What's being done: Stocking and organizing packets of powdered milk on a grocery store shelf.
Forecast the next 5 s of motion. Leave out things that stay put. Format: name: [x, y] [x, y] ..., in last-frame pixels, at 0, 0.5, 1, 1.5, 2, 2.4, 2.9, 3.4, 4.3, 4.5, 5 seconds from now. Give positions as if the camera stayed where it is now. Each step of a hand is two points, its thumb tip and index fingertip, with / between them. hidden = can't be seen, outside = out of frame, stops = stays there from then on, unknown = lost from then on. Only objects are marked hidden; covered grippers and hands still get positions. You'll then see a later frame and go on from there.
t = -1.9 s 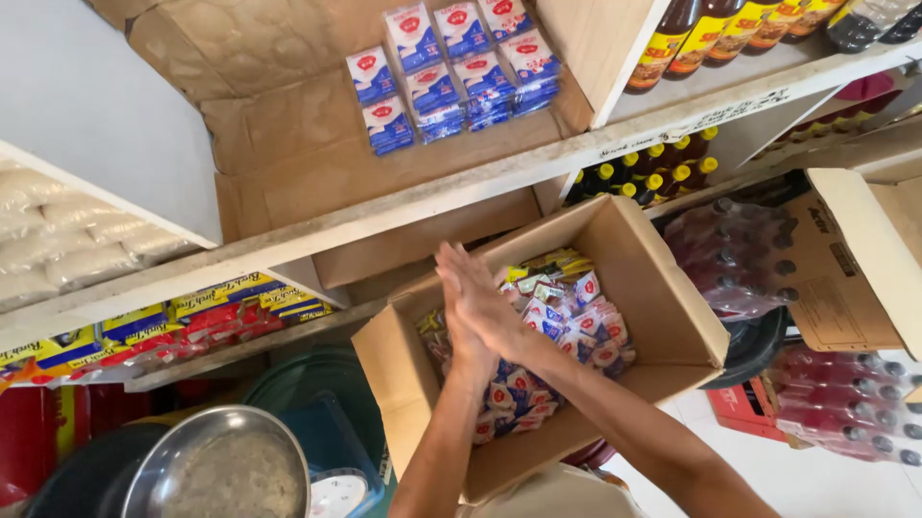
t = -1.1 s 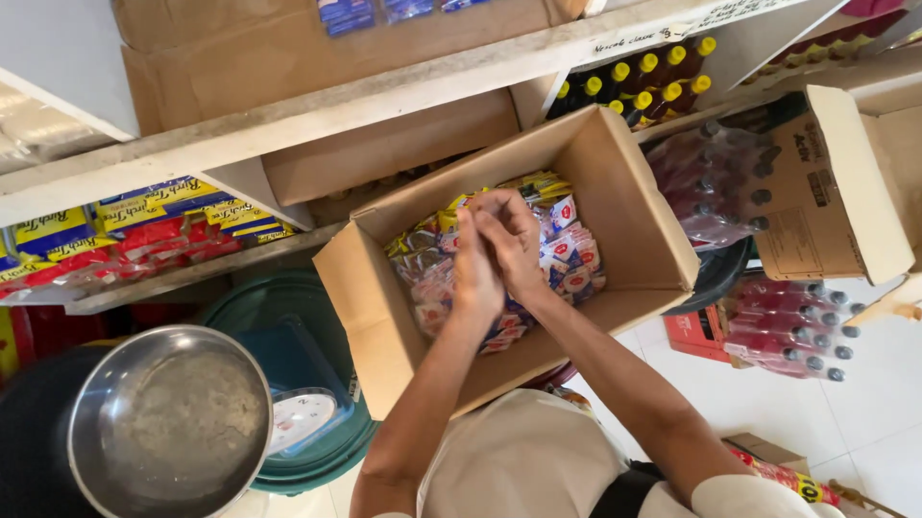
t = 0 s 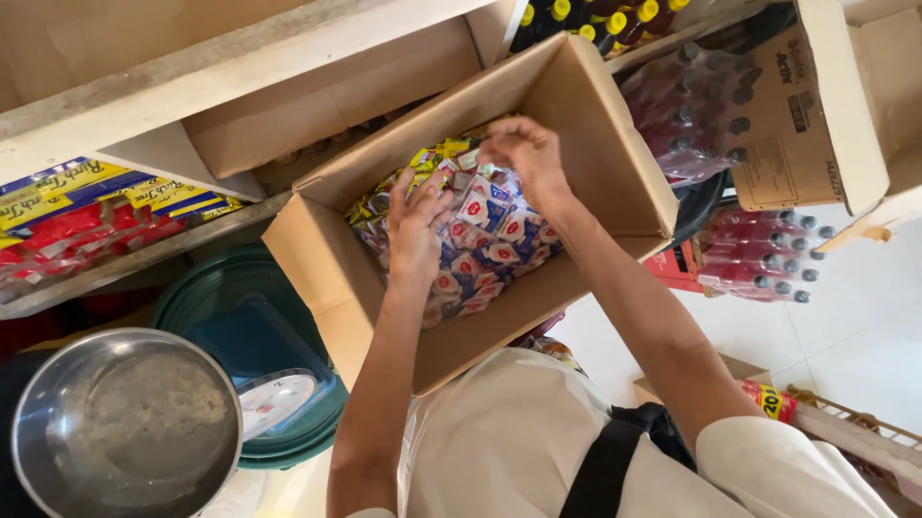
blue and white twin milk sachet: hidden hidden hidden hidden [458, 240] [471, 215] [469, 196] [474, 182] [461, 206] stops
left hand: [431, 193]/[414, 170] [458, 207]/[454, 201] [465, 229]/[457, 226] [464, 267]/[460, 258] [450, 241]/[457, 233] [462, 216]/[471, 195] [452, 209]/[456, 191] [458, 219]/[447, 198] [434, 191]/[428, 179] [429, 189]/[425, 183] [437, 190]/[433, 190]
right hand: [497, 137]/[492, 130] [500, 199]/[490, 193] [486, 237]/[476, 240] [480, 228]/[472, 219] [467, 202]/[469, 196] [481, 154]/[475, 184] [499, 157]/[497, 150] [512, 151]/[507, 143] [464, 202]/[457, 195] [463, 208]/[459, 205] [466, 206]/[455, 198]

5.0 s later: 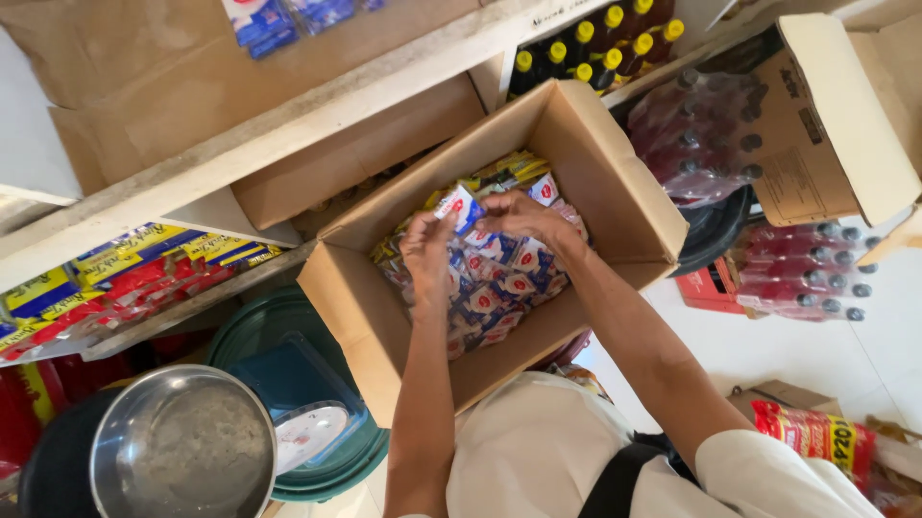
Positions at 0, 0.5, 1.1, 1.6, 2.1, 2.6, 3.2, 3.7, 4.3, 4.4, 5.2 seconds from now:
blue and white twin milk sachet: [471, 226] [474, 213] [438, 185] [436, 182] [323, 81] outside outside outside outside outside hidden
left hand: [450, 215]/[447, 216] [461, 218]/[421, 191] [430, 206]/[407, 178] [432, 207]/[409, 168] [331, 117]/[274, 47] [248, 3]/outside outside [262, 1]/outside [293, 6]/outside [282, 6]/outside [429, 198]/[424, 166]
right hand: [479, 229]/[469, 222] [477, 209]/[472, 206] [465, 224]/[459, 217] [448, 201]/[439, 182] [407, 143]/[401, 100] [373, 134]/[362, 102] [392, 168]/[380, 139] [414, 194]/[404, 168] [455, 218]/[446, 200] [464, 216]/[458, 198] [483, 192]/[479, 207]

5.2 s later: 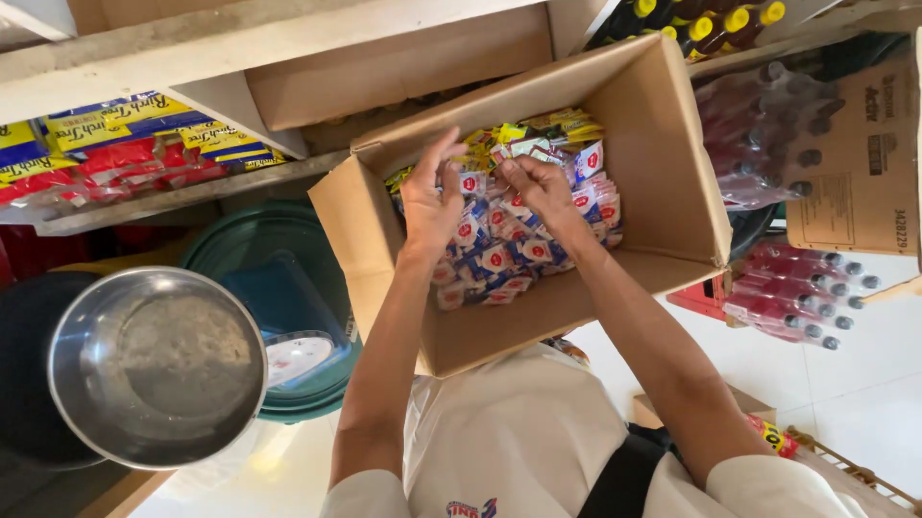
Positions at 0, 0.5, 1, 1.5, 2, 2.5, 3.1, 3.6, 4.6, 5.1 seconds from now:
blue and white twin milk sachet: hidden hidden hidden hidden [490, 184] [479, 173] [485, 180] [496, 191] [465, 147] [400, 70]
left hand: [453, 162]/[457, 126] [436, 155]/[423, 107] [443, 162]/[466, 131] [453, 160]/[472, 133] [465, 187]/[459, 148] [466, 160]/[463, 161] [467, 170]/[468, 160] [476, 177]/[481, 165] [459, 167]/[444, 120] [391, 106]/[359, 33]
right hand: [506, 167]/[498, 180] [484, 218]/[462, 195] [484, 231]/[460, 204] [481, 226]/[480, 219] [494, 175]/[490, 162] [500, 198]/[484, 179] [513, 213]/[506, 158] [520, 212]/[510, 171] [502, 198]/[492, 164] [453, 155]/[440, 119]

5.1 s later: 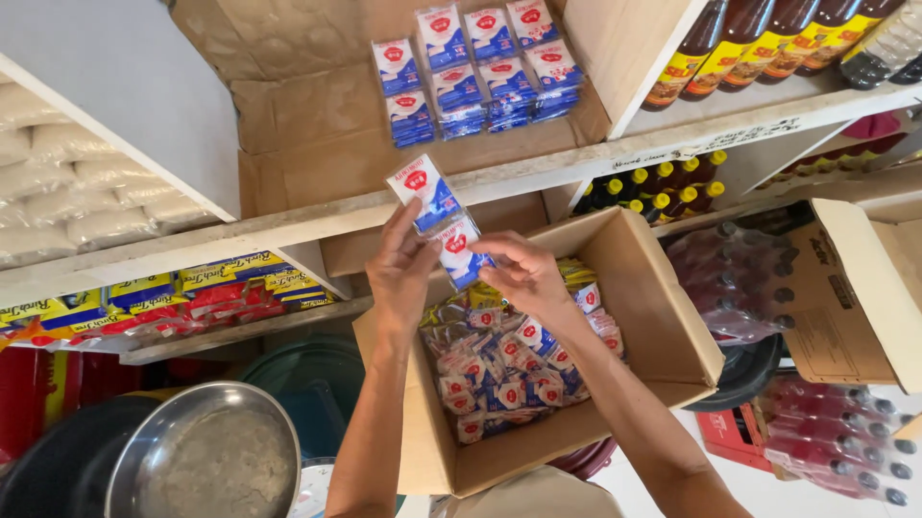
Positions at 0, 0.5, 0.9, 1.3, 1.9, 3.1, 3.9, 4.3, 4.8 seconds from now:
blue and white twin milk sachet: [442, 222] [384, 140] [377, 74] [393, 63] [402, 83] stops
left hand: [436, 244]/[417, 202] [394, 169]/[366, 114] [382, 111]/[362, 52] [393, 102]/[388, 52] [399, 105]/[384, 48] [401, 104]/[392, 52] [402, 96]/[401, 69] [420, 113]/[421, 76] [425, 97]/[423, 76]
right hand: [481, 275]/[472, 250] [439, 194]/[432, 174] [426, 135]/[419, 116] [439, 132]/[436, 107] [441, 132]/[440, 106] [439, 134]/[435, 113] [433, 144]/[420, 109] [451, 136]/[459, 95] [457, 138]/[481, 87]

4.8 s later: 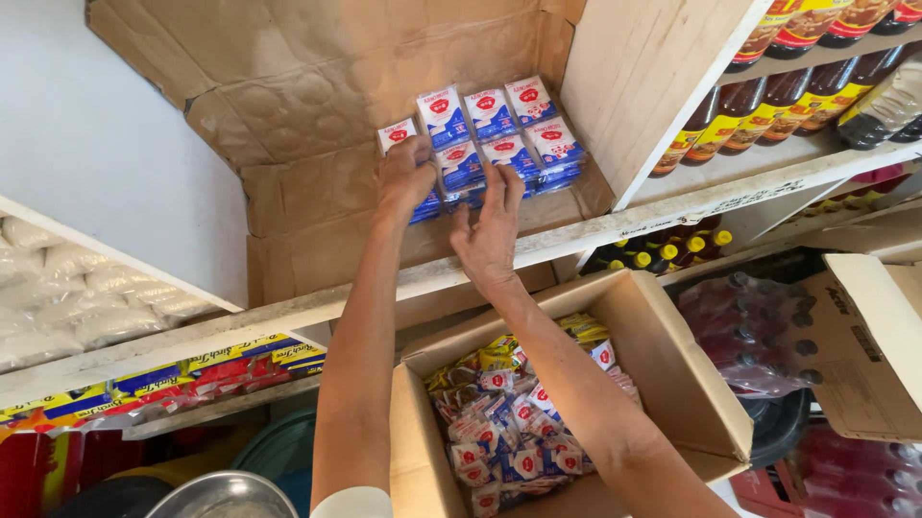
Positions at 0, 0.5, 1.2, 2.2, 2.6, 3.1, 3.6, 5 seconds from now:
left hand: [431, 161]/[429, 139] [435, 155]/[460, 107] [452, 159]/[459, 118] [471, 151]/[459, 114] [438, 157]/[428, 128] [460, 303]/[460, 281] [482, 343]/[478, 324] [544, 385]/[536, 369]
right hand: [468, 209]/[492, 160] [466, 213]/[485, 161] [467, 209]/[480, 169] [466, 209]/[461, 188] [470, 223]/[462, 199] [516, 321]/[505, 287] [550, 329]/[547, 314] [557, 324]/[554, 318]

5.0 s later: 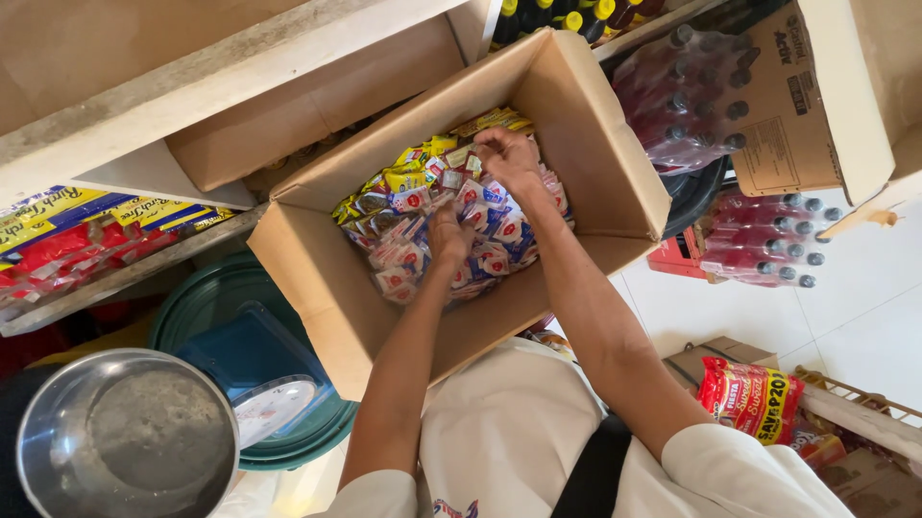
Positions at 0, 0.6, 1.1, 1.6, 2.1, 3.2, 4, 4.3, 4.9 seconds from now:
blue and white twin milk sachet: hidden hidden hidden hidden hidden [447, 201] [451, 172] stops
left hand: [468, 220]/[460, 204] [457, 234]/[450, 231] [465, 269]/[464, 265] [458, 272]/[458, 257] [459, 257]/[459, 249] [426, 184]/[422, 177] [424, 177]/[420, 165] [440, 181]/[437, 173] [416, 169]/[413, 153]
right hand: [480, 149]/[476, 143] [471, 154]/[468, 145] [470, 155]/[467, 146] [469, 158]/[467, 147] [470, 158]/[468, 148] [465, 217]/[450, 207] [489, 183]/[486, 159] [498, 177]/[491, 157] [508, 188]/[506, 177]

